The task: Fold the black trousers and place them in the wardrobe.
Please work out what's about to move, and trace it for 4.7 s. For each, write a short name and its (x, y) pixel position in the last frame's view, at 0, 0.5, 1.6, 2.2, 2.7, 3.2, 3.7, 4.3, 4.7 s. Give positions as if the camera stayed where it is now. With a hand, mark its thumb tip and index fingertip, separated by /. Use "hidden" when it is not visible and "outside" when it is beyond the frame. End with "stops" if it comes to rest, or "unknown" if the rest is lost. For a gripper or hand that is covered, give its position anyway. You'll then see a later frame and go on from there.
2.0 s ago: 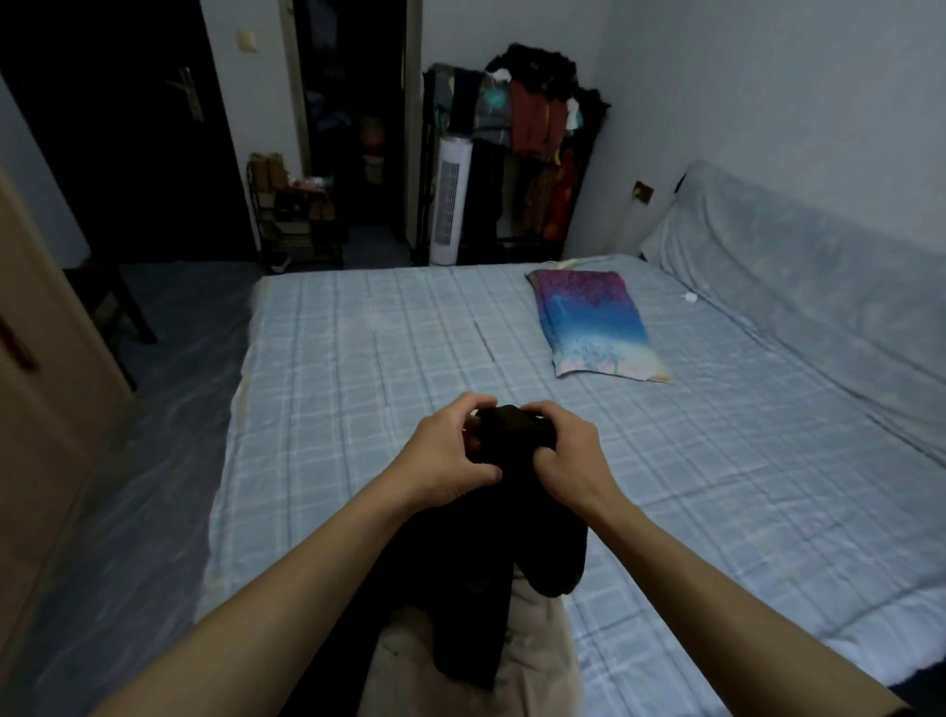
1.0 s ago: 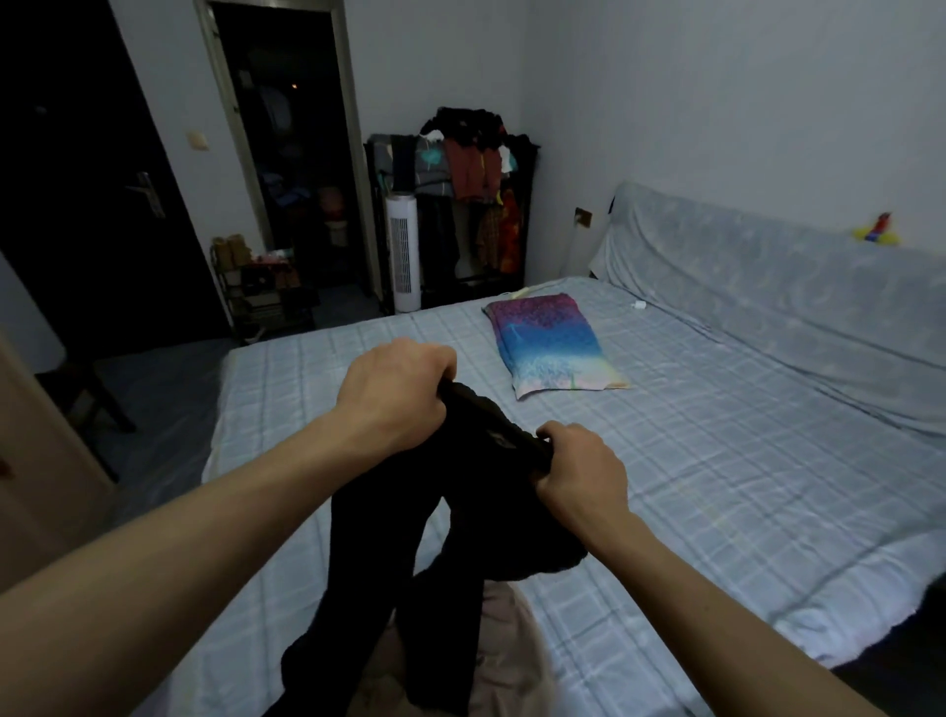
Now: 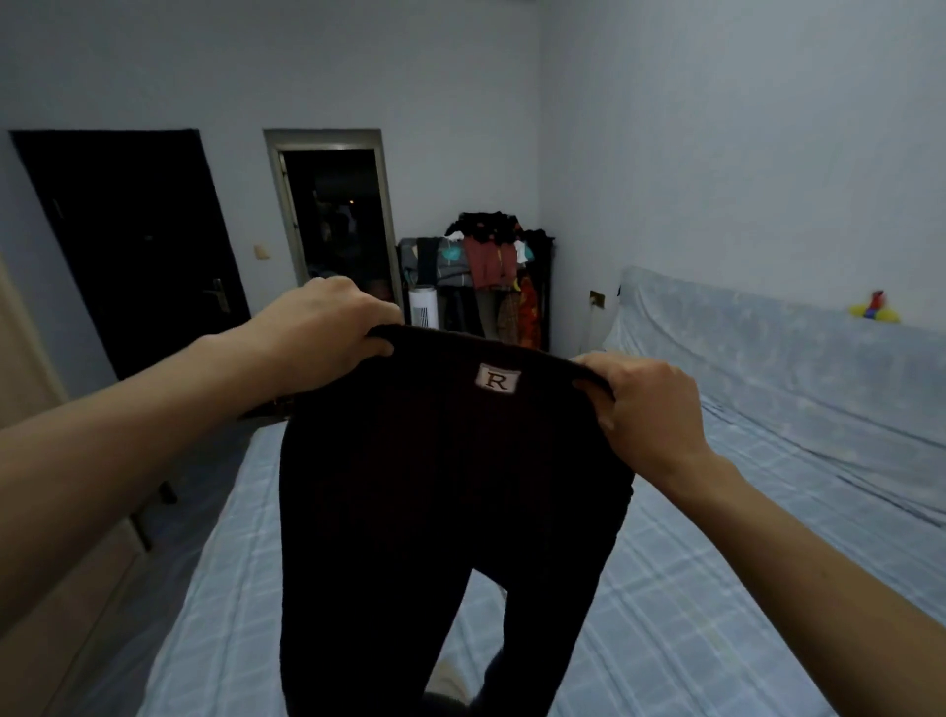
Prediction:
black trousers: (451, 510) (449, 518) (438, 535) (411, 320) (462, 425) (491, 558) (506, 655) stops
left hand: (394, 342)/(397, 339) (352, 423)/(366, 399) (380, 415)/(383, 409) (359, 236)/(361, 227) (389, 386)/(390, 376) (424, 558)/(429, 548) (484, 694)/(470, 693) (450, 660)/(441, 659) (465, 665)/(463, 654)
right hand: (578, 373)/(567, 365) (501, 381)/(496, 374) (478, 415)/(472, 413) (461, 246)/(457, 240) (511, 363)/(505, 355) (566, 535)/(558, 527) (587, 651)/(582, 625) (533, 643)/(530, 621) (511, 648)/(521, 637)

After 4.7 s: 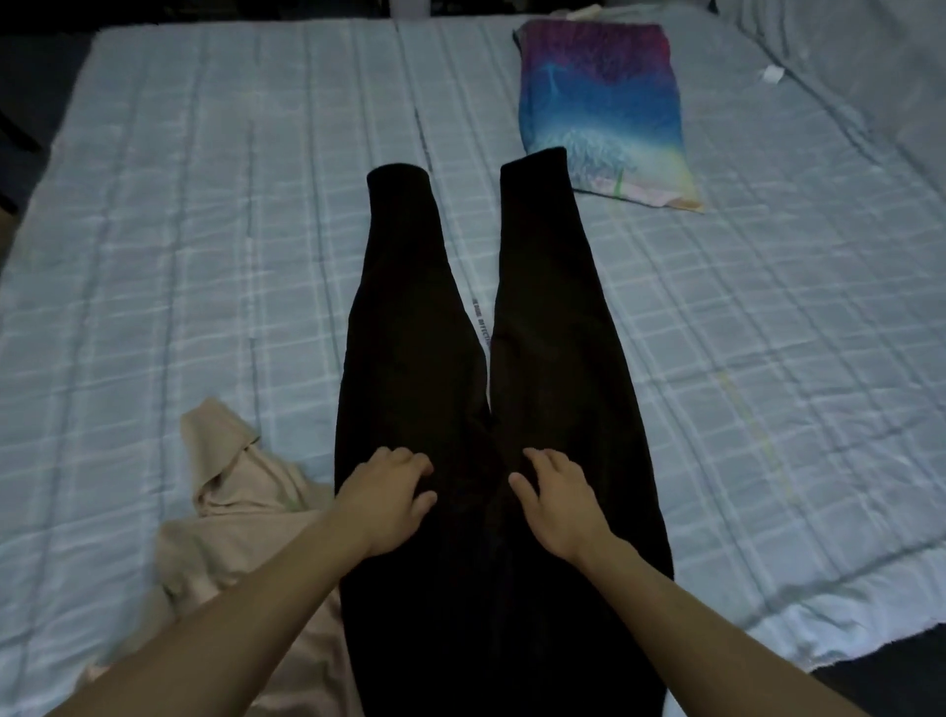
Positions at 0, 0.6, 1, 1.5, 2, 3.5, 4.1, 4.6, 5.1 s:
black trousers: (492, 466) (492, 466) (492, 466) (492, 466) (496, 453) (573, 426) (548, 390) (548, 390) (525, 364)
left hand: (437, 488)/(434, 463) (485, 413)/(475, 366) (483, 411)/(474, 369) (420, 461)/(408, 416) (382, 463)/(371, 418) (610, 483)/(604, 439) (595, 463)/(589, 420) (572, 366)/(558, 338) (536, 291)/(513, 269)
right hand: (513, 472)/(528, 447) (504, 450)/(530, 414) (506, 453)/(529, 417) (511, 449)/(536, 419) (349, 588)/(412, 494) (674, 527)/(675, 544) (620, 447)/(637, 421) (582, 368)/(578, 343) (541, 289)/(541, 262)

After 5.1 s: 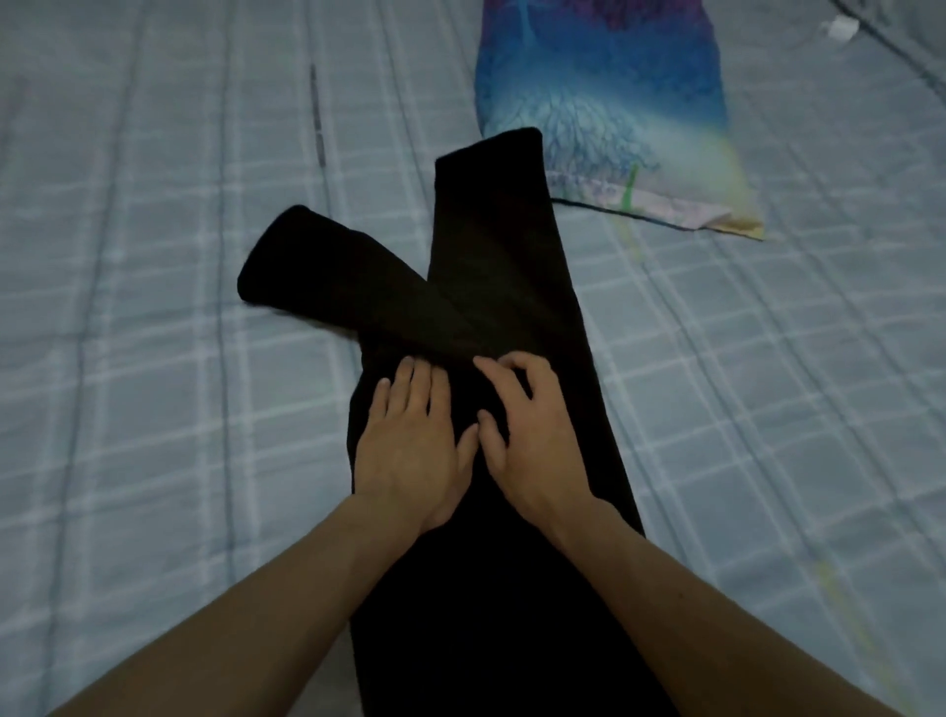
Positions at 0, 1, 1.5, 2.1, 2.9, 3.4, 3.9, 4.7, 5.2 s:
black trousers: (480, 473) (493, 501) (493, 501) (493, 501) (519, 524) (513, 529) (519, 589) (532, 576) (522, 479)
left hand: (474, 417)/(437, 362) (517, 292)/(514, 247) (491, 414)/(484, 355) outside/(485, 677) outside outside outside outside (479, 418)/(442, 358)
right hand: (484, 412)/(485, 358) (528, 303)/(538, 271) (535, 429)/(541, 371) outside/(574, 642) outside outside outside outside (606, 398)/(655, 305)

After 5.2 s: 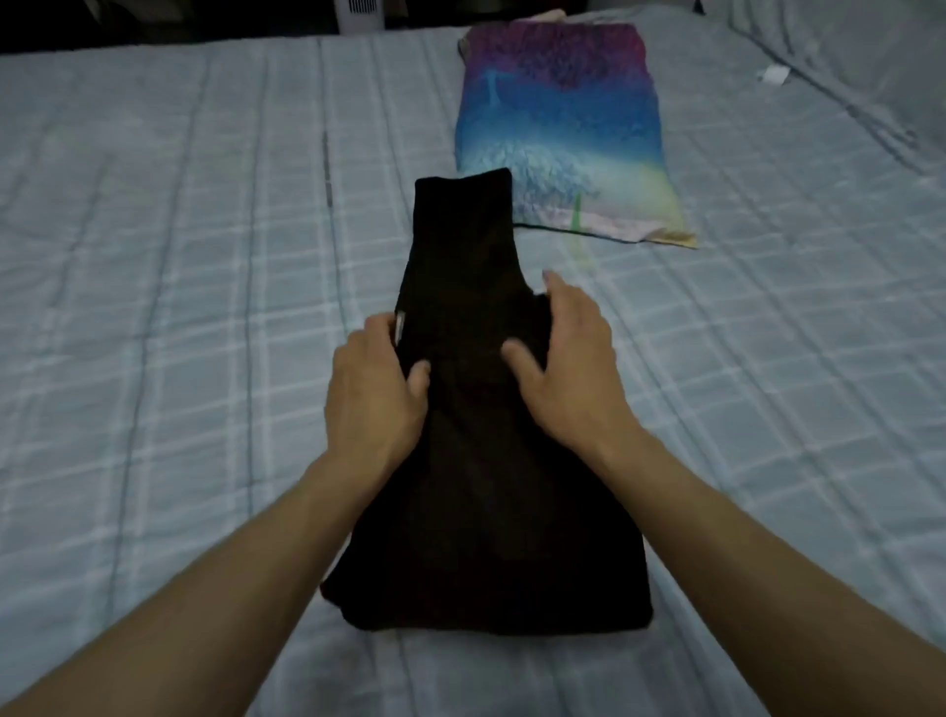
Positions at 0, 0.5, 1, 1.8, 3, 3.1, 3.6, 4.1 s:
black trousers: (476, 429) (458, 426) (464, 426) (487, 690) (445, 418) (451, 395) (443, 391) (443, 391)
left hand: (426, 361)/(399, 321) (444, 478)/(415, 416) (409, 685)/(443, 542) outside (406, 472)/(404, 387) (439, 447)/(427, 370) (447, 379)/(439, 343) (467, 417)/(437, 341)
right hand: (510, 339)/(545, 276) (460, 469)/(488, 403) (542, 668)/(521, 533) outside (523, 295)/(526, 262) (511, 257)/(508, 232) (457, 365)/(471, 323) (456, 381)/(471, 326)

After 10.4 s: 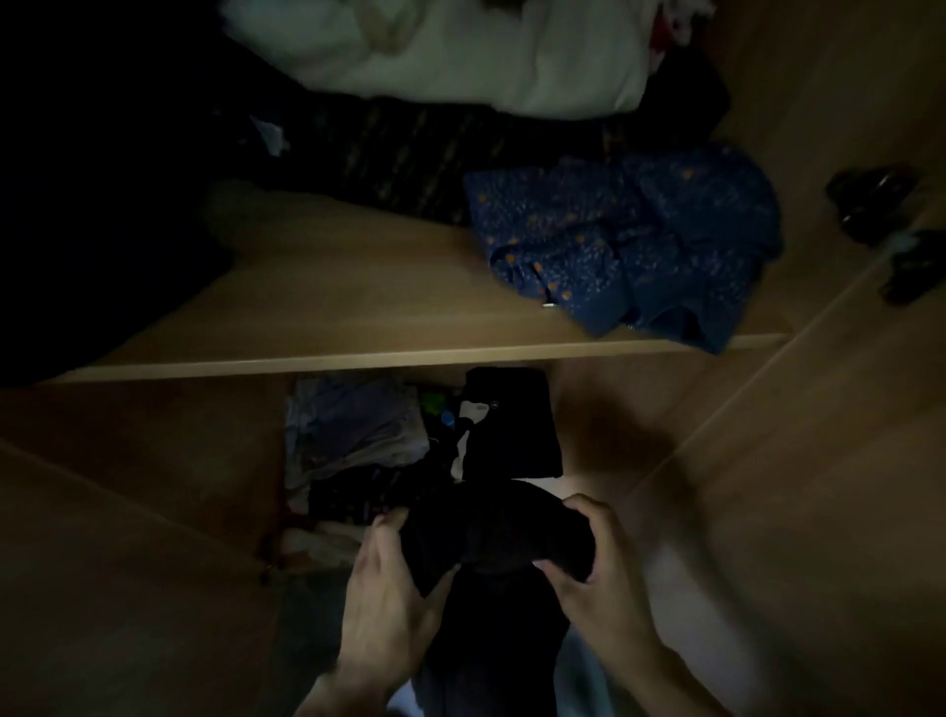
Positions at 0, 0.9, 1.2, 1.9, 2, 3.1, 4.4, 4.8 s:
black trousers: (495, 584) (515, 503) (510, 503) (498, 496) stops
left hand: (460, 572)/(418, 517) (520, 498)/(523, 470) (517, 499)/(520, 472) (472, 531)/(490, 495) (489, 531)/(491, 492) (491, 530)/(486, 499) outside unknown
right hand: (531, 566)/(556, 505) (520, 506)/(528, 481) (517, 509)/(529, 479) (494, 523)/(509, 488) (496, 515)/(507, 484) (512, 533)/(526, 495) unknown

